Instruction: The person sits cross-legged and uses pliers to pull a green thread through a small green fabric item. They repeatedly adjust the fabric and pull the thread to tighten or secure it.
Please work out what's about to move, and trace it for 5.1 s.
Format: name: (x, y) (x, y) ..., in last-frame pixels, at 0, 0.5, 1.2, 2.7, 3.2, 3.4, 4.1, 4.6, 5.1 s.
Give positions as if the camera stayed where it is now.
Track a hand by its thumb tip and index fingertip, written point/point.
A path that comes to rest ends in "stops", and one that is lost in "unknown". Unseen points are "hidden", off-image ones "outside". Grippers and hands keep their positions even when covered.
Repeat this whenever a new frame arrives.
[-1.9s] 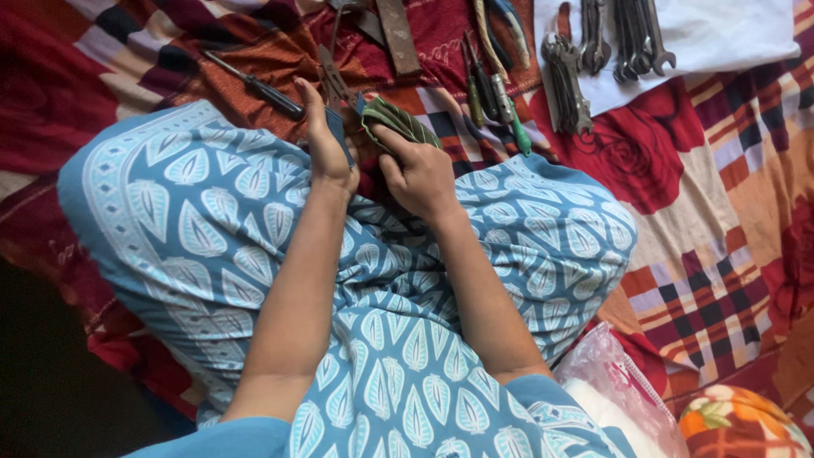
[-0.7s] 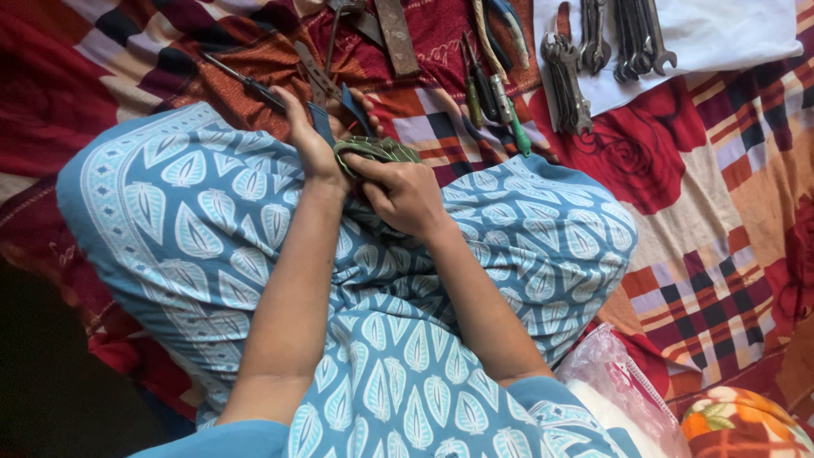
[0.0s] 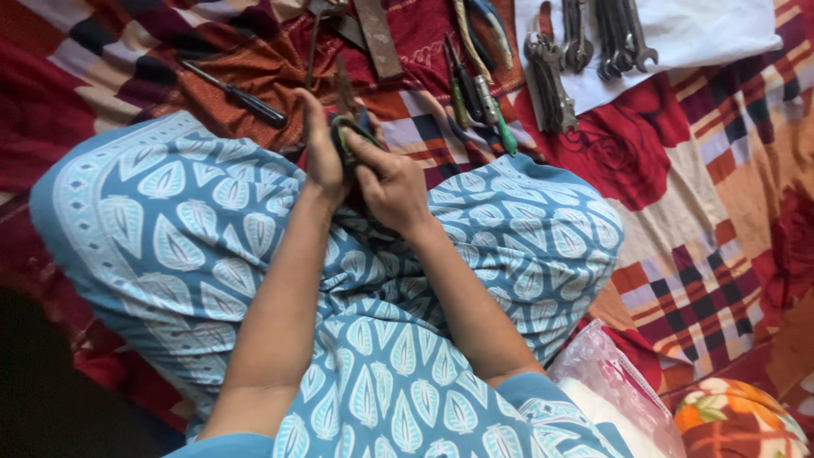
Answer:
blue-handled pliers: (348, 104) (338, 109) (364, 113) (335, 112) (330, 112) (333, 109) (299, 105) (306, 101) (348, 104)
green striped cloth: (352, 134) (345, 151) (411, 181) (379, 135) (374, 134) (373, 134) (364, 139) (356, 150) (351, 132)
left hand: (292, 96)/(363, 109) (286, 95)/(356, 114) (339, 111)/(370, 89) (311, 83)/(348, 85) (289, 84)/(348, 93) (294, 88)/(355, 105) (249, 88)/(312, 89) (244, 96)/(323, 89) (286, 98)/(368, 116)
right hand: (364, 168)/(348, 130) (358, 182)/(337, 155) (430, 122)/(421, 106) (394, 159)/(372, 114) (383, 167)/(354, 133) (382, 161)/(356, 128) (382, 169)/(353, 147) (360, 188)/(326, 164) (362, 164)/(335, 128)

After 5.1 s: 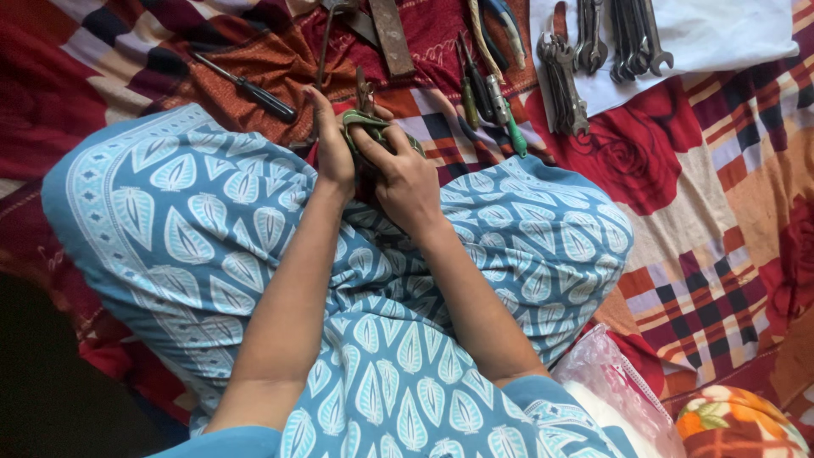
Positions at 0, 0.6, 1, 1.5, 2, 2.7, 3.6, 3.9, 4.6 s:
blue-handled pliers: (364, 104) (315, 118) (321, 116) (307, 115) (314, 113) (351, 118) (348, 111) (325, 117) (334, 114)
green striped cloth: (366, 132) (368, 160) (398, 137) (378, 155) (382, 137) (389, 136) (386, 143) (374, 149) (414, 169)
left hand: (303, 96)/(383, 117) (309, 91)/(330, 97) (321, 90)/(333, 97) (288, 80)/(315, 96) (299, 80)/(318, 92) (329, 85)/(365, 107) (292, 93)/(371, 117) (300, 79)/(346, 94) (308, 82)/(335, 98)
right hand: (377, 165)/(351, 127) (389, 193)/(357, 175) (417, 167)/(393, 131) (388, 191)/(352, 164) (404, 171)/(378, 137) (404, 163)/(376, 128) (370, 179)/(344, 151) (375, 198)/(344, 180) (355, 172)/(376, 130)

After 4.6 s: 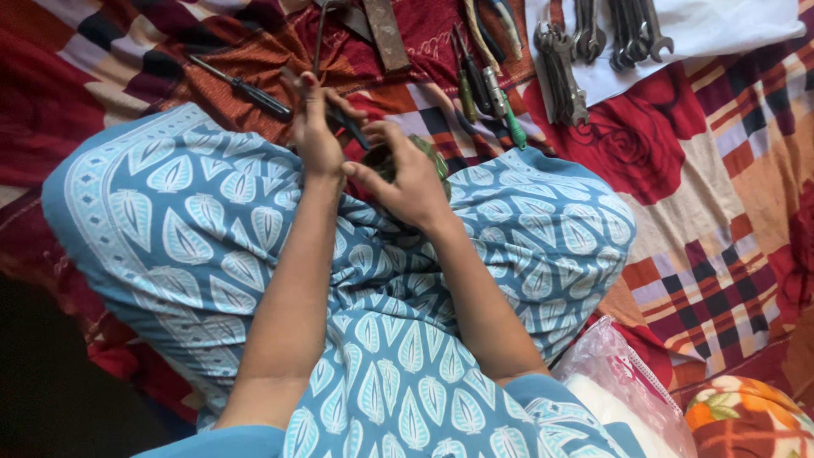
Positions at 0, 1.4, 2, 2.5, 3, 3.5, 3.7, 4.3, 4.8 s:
blue-handled pliers: (328, 112) (334, 108) (335, 108) (337, 105) (352, 109) (342, 109) (331, 110) (318, 108) (347, 104)
green striped cloth: (410, 165) (396, 180) (419, 149) (372, 145) (381, 143) (377, 140) (376, 145) (357, 167) (362, 140)
left hand: (301, 80)/(329, 95) (302, 81)/(363, 86) (306, 78)/(364, 88) (302, 78)/(357, 82) (328, 85)/(383, 98) (323, 85)/(366, 96) (299, 82)/(353, 89) (268, 82)/(347, 88) (307, 90)/(382, 118)
right hand: (350, 170)/(370, 127) (397, 166)/(418, 131) (440, 120)/(438, 130) (385, 169)/(373, 152) (396, 165)/(378, 144) (395, 163)/(377, 143) (396, 168)/(376, 148) (381, 190)/(352, 172) (377, 169)/(354, 145)

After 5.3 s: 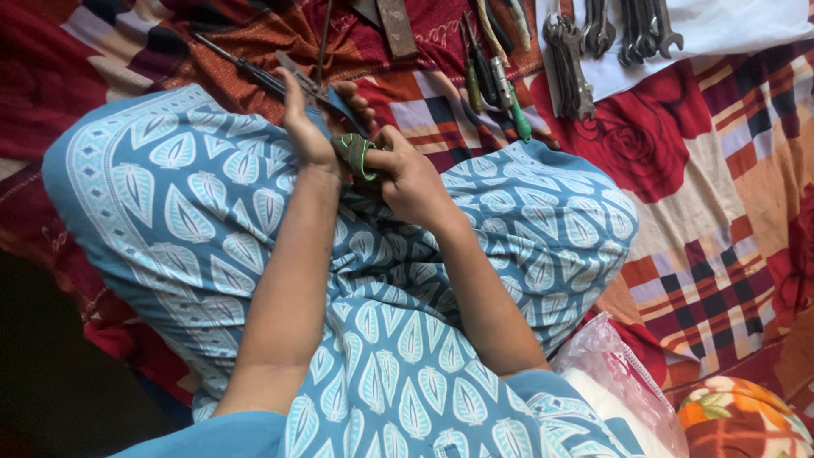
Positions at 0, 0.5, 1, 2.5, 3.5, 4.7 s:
blue-handled pliers: (323, 102) (319, 99) (398, 109) outside stops
green striped cloth: (356, 155) (399, 161) (408, 165) (408, 165) (419, 145) (444, 83)
long rusty ring spanner: (322, 48) (322, 48) (322, 48) (335, 33) (409, 28) (487, 68)
left hand: (277, 78)/(346, 94) (270, 75)/(345, 82) (381, 77)/(418, 71) (328, 87)/(300, 77) (396, 86)/(403, 81) (402, 95)/(419, 134)
right hand: (391, 184)/(356, 162) (399, 143)/(419, 134) (389, 169)/(415, 82) (342, 69)/(349, 74) (428, 166)/(432, 150) (440, 110)/(470, 64)

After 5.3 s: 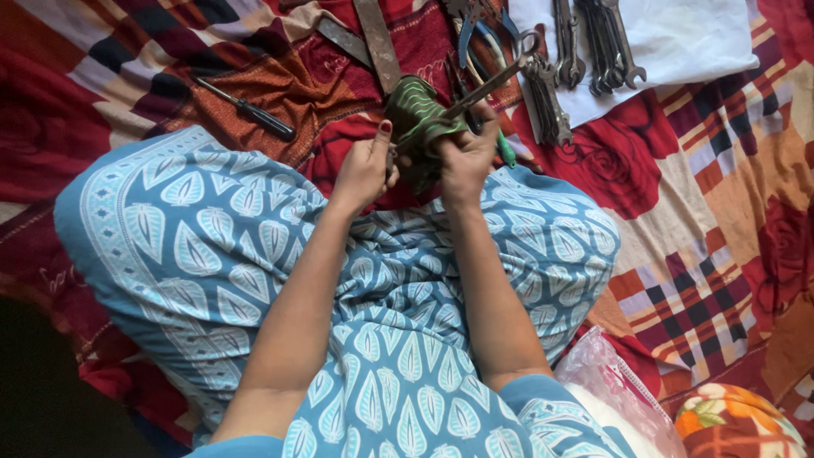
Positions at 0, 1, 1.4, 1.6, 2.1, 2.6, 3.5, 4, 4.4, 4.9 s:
green striped cloth: (420, 121) (438, 136) (448, 136) (444, 137) (441, 128) (430, 125) (432, 120) (426, 137) (436, 131) (421, 119)
long rusty ring spanner: (458, 107) (418, 144) (423, 149) (421, 154) (408, 130) (396, 130) (399, 138) (389, 130) (400, 136) (394, 125)
left hand: (383, 122)/(395, 165) (413, 153)/(407, 146) (414, 156)/(409, 153) (413, 161)/(411, 159) (394, 135)/(400, 155) (382, 130)/(391, 157) (400, 141)/(395, 136) (391, 133)/(384, 129) (400, 138)/(394, 133) (391, 130)/(388, 122)
right hand: (436, 133)/(472, 102) (483, 125)/(493, 106) (484, 119)/(515, 93) (484, 124)/(513, 98) (471, 129)/(492, 86) (452, 141)/(481, 77) (461, 134)/(477, 88) (455, 145)/(473, 102) (454, 142)/(478, 88) (449, 149)/(461, 93)

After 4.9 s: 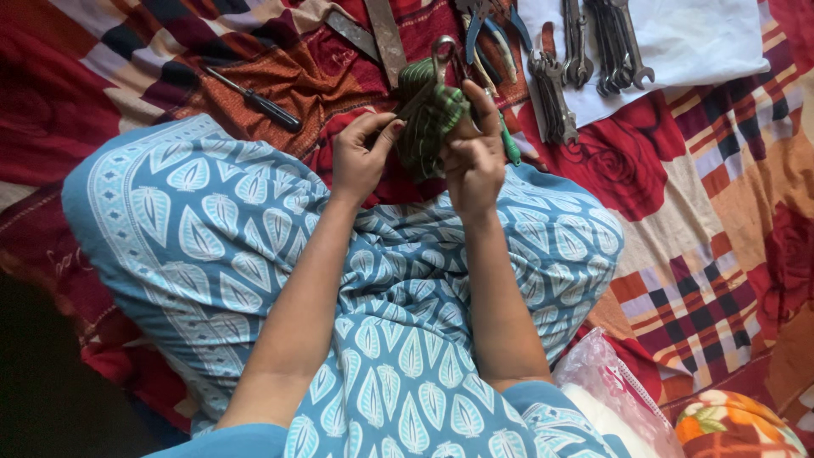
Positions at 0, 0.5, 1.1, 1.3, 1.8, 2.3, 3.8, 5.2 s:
green striped cloth: (429, 114) (422, 126) (406, 143) (397, 133) (396, 143) (395, 142) (383, 144) (384, 158)
long rusty ring spanner: (402, 120) (443, 109) (348, 104) (308, 114) (297, 113) (301, 109) (331, 121) (330, 105)
left hand: (399, 125)/(396, 117) (398, 143)/(402, 111) (363, 105)/(365, 98) (300, 85)/(300, 75) (277, 86)/(272, 75) (273, 84)/(272, 77) (286, 93)/(290, 86) (328, 97)/(338, 80)
right hand: (457, 146)/(471, 90) (435, 134)/(445, 116) (378, 170)/(373, 146) (381, 158)/(381, 140) (396, 143)/(386, 134) (407, 140)/(401, 130) (398, 154)/(391, 124) (388, 171)/(386, 147)

